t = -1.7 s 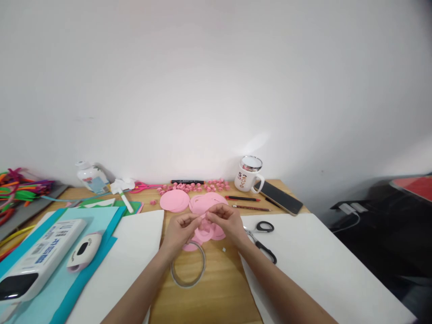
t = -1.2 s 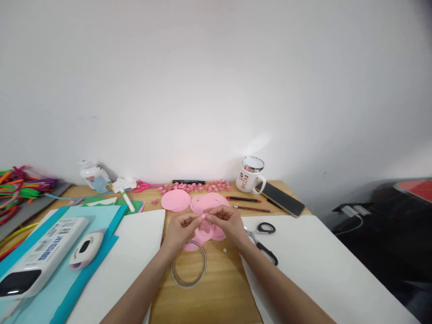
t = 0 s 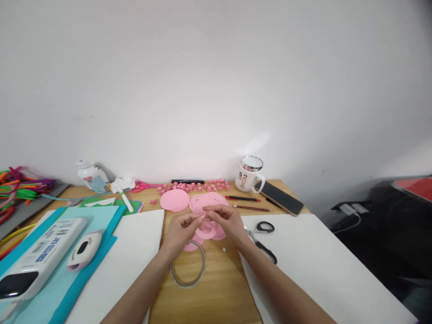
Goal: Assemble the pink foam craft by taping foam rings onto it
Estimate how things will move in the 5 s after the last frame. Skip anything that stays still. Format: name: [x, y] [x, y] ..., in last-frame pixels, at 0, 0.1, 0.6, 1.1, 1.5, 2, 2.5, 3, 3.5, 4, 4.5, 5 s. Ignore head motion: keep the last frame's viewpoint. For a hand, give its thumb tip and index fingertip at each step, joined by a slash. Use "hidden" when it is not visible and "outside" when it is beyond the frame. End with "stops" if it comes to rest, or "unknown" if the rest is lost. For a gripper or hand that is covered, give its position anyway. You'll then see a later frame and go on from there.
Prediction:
left hand: [206, 218]/[203, 229] [206, 219]/[203, 228] [203, 217]/[203, 224] [206, 220]/[204, 229] [206, 221]/[206, 221] [206, 219]/[206, 221] [205, 218]/[207, 220] [207, 220]/[208, 218] [204, 219]/[206, 216] [205, 221]/[208, 222] stops

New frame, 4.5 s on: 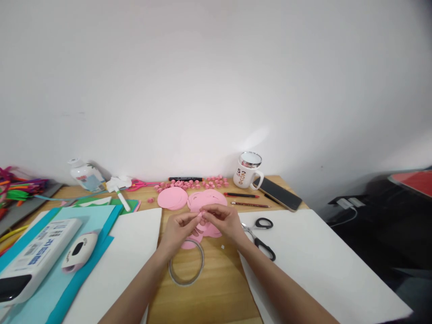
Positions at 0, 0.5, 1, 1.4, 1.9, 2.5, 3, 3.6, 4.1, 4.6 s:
left hand: [203, 219]/[206, 218] [204, 221]/[206, 220] [204, 219]/[204, 217] [204, 219]/[205, 218] [203, 219]/[204, 219] [205, 220]/[203, 225] [201, 217]/[200, 217] [196, 212]/[195, 214] [200, 216]/[198, 216] [207, 223]/[200, 216]
right hand: [205, 215]/[202, 211] [203, 218]/[206, 216] [205, 216]/[202, 213] [204, 218]/[205, 217] [201, 223]/[206, 217] [200, 227]/[204, 220] [199, 227]/[202, 215] [202, 218]/[204, 208] [205, 213]/[209, 206] [204, 216]/[210, 209]

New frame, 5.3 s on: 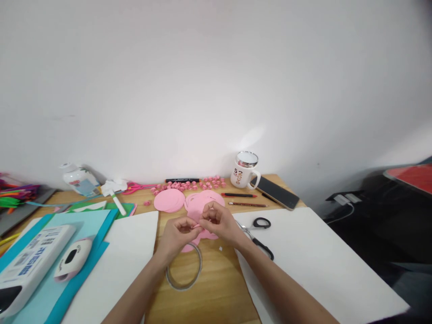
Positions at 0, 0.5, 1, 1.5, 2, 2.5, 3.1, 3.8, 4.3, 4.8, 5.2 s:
left hand: [203, 229]/[200, 231] [204, 230]/[201, 234] [195, 218]/[193, 224] [194, 217]/[192, 214] [197, 221]/[198, 219] [197, 221]/[198, 218] [197, 222]/[198, 218] [197, 224]/[199, 222] [199, 225]/[201, 222] [198, 225]/[202, 220] [199, 225]/[203, 218]
right hand: [200, 223]/[206, 216] [200, 223]/[205, 219] [191, 232]/[203, 226] [197, 223]/[204, 221] [201, 218]/[205, 216] [200, 220]/[202, 218] [200, 222]/[201, 217] [205, 222]/[200, 222] stops

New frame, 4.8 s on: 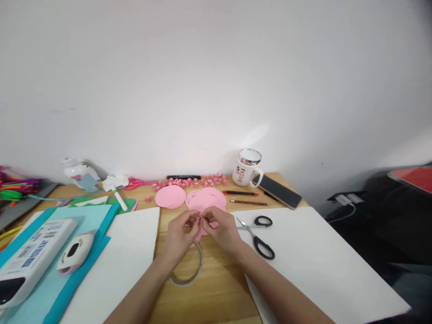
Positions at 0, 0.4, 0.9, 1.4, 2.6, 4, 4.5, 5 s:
pink foam spiral strip: [200, 218] [200, 218] [199, 218] [200, 218] [196, 217] [187, 211] [190, 216] [192, 218]
thin white tape roll: [185, 262] [185, 262] [185, 262] [185, 262] [185, 262] [185, 246] [187, 252] [187, 253]
black-handled scissors: [257, 234] [257, 234] [257, 234] [257, 234] [257, 234] [255, 234] [250, 226] [228, 244]
left hand: [199, 222]/[204, 217] [200, 221]/[204, 215] [203, 221]/[206, 218] [205, 223]/[206, 215] [195, 218]/[195, 215] [185, 212]/[184, 212] [191, 216]/[190, 215] [193, 218]/[192, 217]
right hand: [206, 220]/[201, 220] [205, 219]/[201, 219] [204, 219]/[201, 221] [205, 219]/[201, 219] [200, 222]/[200, 223] [268, 244]/[252, 228] [255, 236]/[247, 221] [219, 256]/[217, 233]

